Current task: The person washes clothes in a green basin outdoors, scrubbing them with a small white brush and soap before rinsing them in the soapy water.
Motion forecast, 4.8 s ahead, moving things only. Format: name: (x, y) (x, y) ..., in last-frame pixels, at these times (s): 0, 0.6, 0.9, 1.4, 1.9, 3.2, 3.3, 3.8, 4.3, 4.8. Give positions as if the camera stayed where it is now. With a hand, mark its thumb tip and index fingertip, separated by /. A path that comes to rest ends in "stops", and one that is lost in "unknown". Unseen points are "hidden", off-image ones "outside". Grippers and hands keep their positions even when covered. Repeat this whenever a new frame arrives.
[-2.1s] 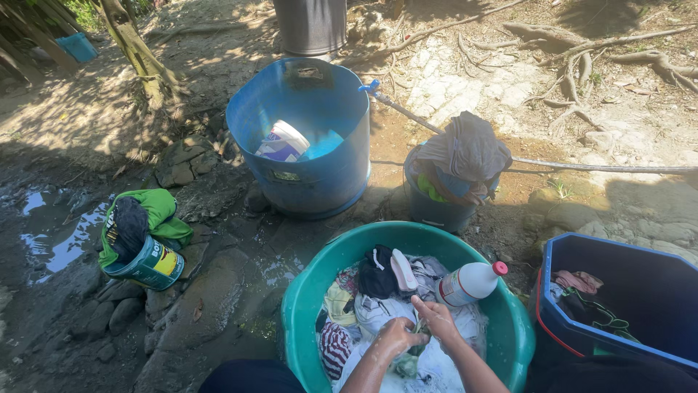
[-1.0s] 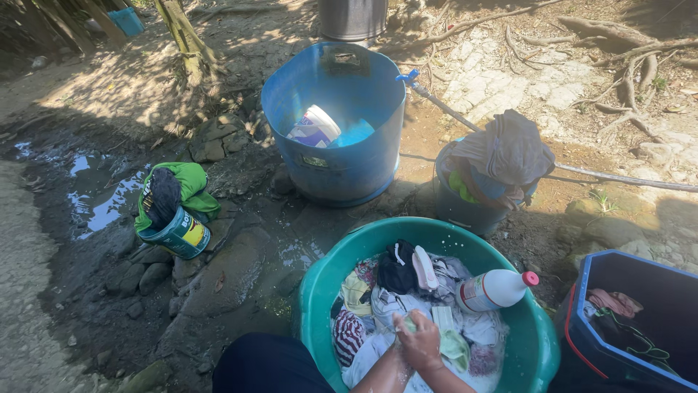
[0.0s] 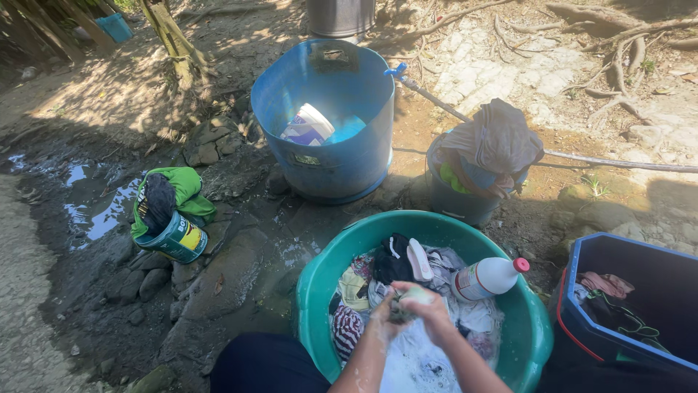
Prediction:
light green cloth: (406, 305) (402, 315) (426, 297) (425, 302) (422, 313) (424, 280) (413, 274) (406, 276) (404, 263) (417, 294)
left hand: (391, 286)/(404, 296) (408, 298)/(419, 300) (416, 288)/(423, 293) (425, 295)/(431, 303) (422, 298)/(430, 314) (374, 287)/(399, 253) (349, 264)/(384, 244) (366, 257)/(401, 246) (366, 255)/(402, 241) (417, 281)/(407, 268)
right hand: (405, 305)/(398, 288) (390, 312)/(398, 305) (442, 283)/(433, 289) (431, 279)/(416, 297) (423, 284)/(414, 291) (492, 256)/(471, 246) (479, 257)/(466, 247) (429, 277)/(425, 301) (442, 266)/(415, 276) (433, 274)/(429, 270)

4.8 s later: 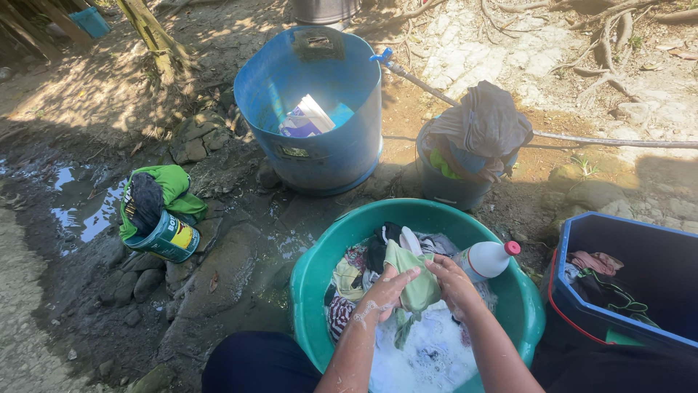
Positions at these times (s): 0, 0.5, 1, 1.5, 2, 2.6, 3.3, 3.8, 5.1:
light green cloth: (414, 283) (410, 290) (417, 304) (423, 287) (428, 294) (409, 295) (422, 320) (426, 318) (424, 271)
left hand: (413, 270)/(403, 256) (394, 254)/(409, 260) (408, 260)/(418, 268) (416, 269)/(424, 278) (418, 276)/(422, 283) (400, 269)/(405, 273) (413, 289)/(431, 297) (430, 291)/(435, 297) (398, 264)/(405, 257)
right hand: (430, 262)/(426, 257) (416, 270)/(413, 262) (412, 280)/(411, 270) (448, 256)/(454, 252) (442, 258)/(440, 256) (415, 267)/(414, 274) (417, 267)/(420, 284) (440, 251)/(442, 271) (425, 272)/(428, 255)

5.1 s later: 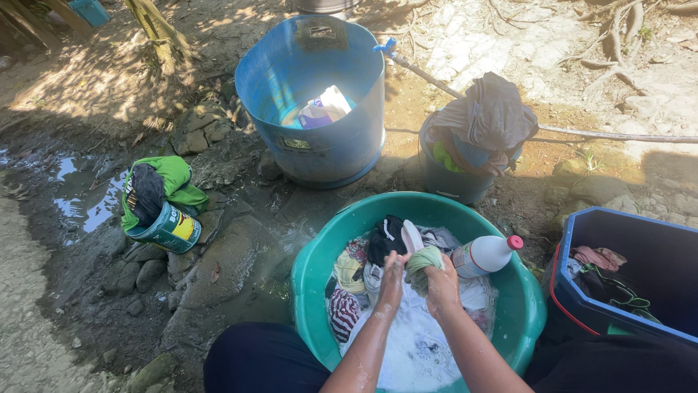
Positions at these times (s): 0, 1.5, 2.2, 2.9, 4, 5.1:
light green cloth: (424, 266) (414, 287) (423, 288) (417, 282) (410, 346) (512, 233)
left hand: (398, 258)/(405, 252) (424, 279)/(423, 268) (435, 276)/(429, 271) (403, 257)/(412, 253) (434, 311)/(441, 313) (410, 303)/(410, 301)
right hand: (425, 267)/(428, 250) (417, 258)/(390, 267) (425, 265)/(411, 263) (430, 275)/(424, 262) (402, 376)/(410, 373) (502, 231)/(516, 228)

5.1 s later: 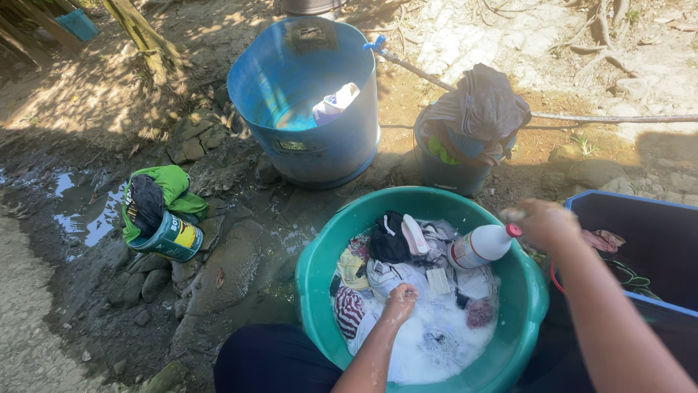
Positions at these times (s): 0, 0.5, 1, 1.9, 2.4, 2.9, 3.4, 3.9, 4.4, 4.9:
light green cloth: (515, 215) (583, 260) stops
white ridged soap bar: (438, 282) (438, 282) (421, 264) (413, 301) (408, 325) (459, 270) hidden hidden hidden hidden
pale lavender garment: (438, 341) (438, 341) (438, 341) (407, 328) (387, 320) (431, 295) (410, 305) (404, 310) (415, 338) (400, 306)
left hand: (417, 291)/(416, 289) (393, 280)/(394, 278) (383, 299)/(371, 287) (398, 324)/(368, 281) (393, 351)/(377, 318) (419, 324)/(414, 300) (407, 350)/(405, 337) (407, 367)/(396, 359) (395, 391)/(389, 387) (385, 338)/(385, 327)
right hand: (503, 213)/(517, 210) (596, 201)/(618, 192) (416, 281)/(416, 259) (424, 367)/(422, 361) (394, 315)/(390, 317) (463, 298)/(451, 293) (429, 319)/(418, 304) (408, 378)/(394, 331) (414, 392)/(405, 361) (416, 363)/(407, 349)

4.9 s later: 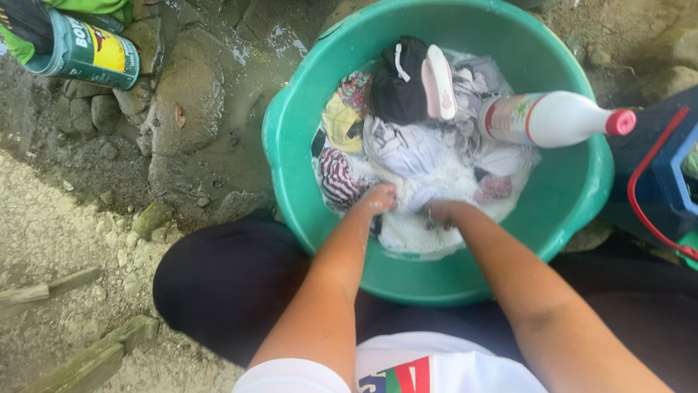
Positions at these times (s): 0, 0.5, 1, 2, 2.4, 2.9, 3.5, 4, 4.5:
white ridged soap bar: hidden hidden hidden hidden hidden hidden (477, 172) (442, 165) (431, 188)
pale lavender garment: (420, 196) outside stops
dark gray garment: (376, 224) (413, 199) (420, 172) (430, 172) (424, 144) (449, 154) (456, 154) (436, 126) (383, 160)
left hand: (398, 203)/(400, 190) (419, 182)/(431, 151) (441, 177)/(442, 163) (439, 171)/(455, 178) (373, 142)/(437, 138) (427, 152)/(451, 157) (430, 157)/(441, 151) (439, 176)/(443, 173) (389, 129)/(428, 128)
right hand: (429, 232)/(421, 213) (431, 206)/(420, 181) (449, 164)/(454, 151) (461, 157)/(458, 142) (464, 153)/(448, 144) (435, 163)/(434, 146) (486, 149)/(496, 136) (454, 134)/(445, 138) (406, 191)/(410, 177)

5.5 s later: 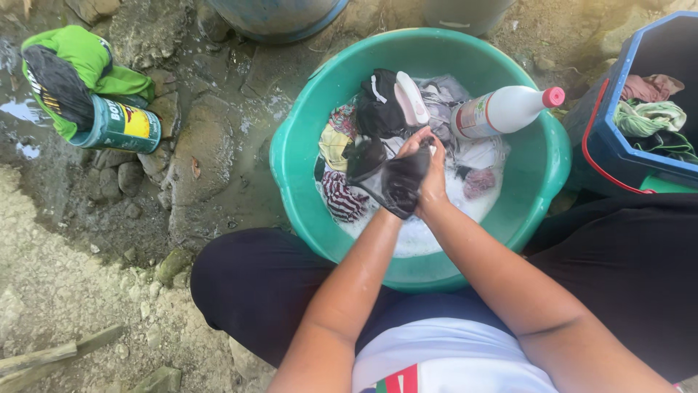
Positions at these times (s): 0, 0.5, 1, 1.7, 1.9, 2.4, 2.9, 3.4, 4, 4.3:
white ridged soap bar: hidden hidden (388, 182) (451, 158) (423, 155) (428, 163) (434, 173) (440, 183) (440, 163) hidden
dark gray garment: (392, 177) (408, 184) (370, 202) (413, 161) (410, 153) (407, 182) (431, 160) (403, 179) (399, 175) (411, 157)
left hand: (426, 145)/(431, 124) (412, 161)/(420, 149) (388, 162)/(400, 151) (402, 156)/(428, 145) (417, 153)/(432, 150) (426, 165)/(438, 171) (415, 164)/(423, 150) (397, 166)/(394, 145) (385, 152)/(387, 161) (405, 150)/(422, 155)
right hand: (444, 137)/(432, 132) (416, 144)/(421, 132) (387, 171)/(394, 165) (452, 135)/(444, 138) (424, 153)/(433, 147) (436, 145)/(428, 142) (462, 136)/(442, 152) (425, 162)/(422, 171) (421, 152)/(419, 150) (423, 143)/(428, 130)

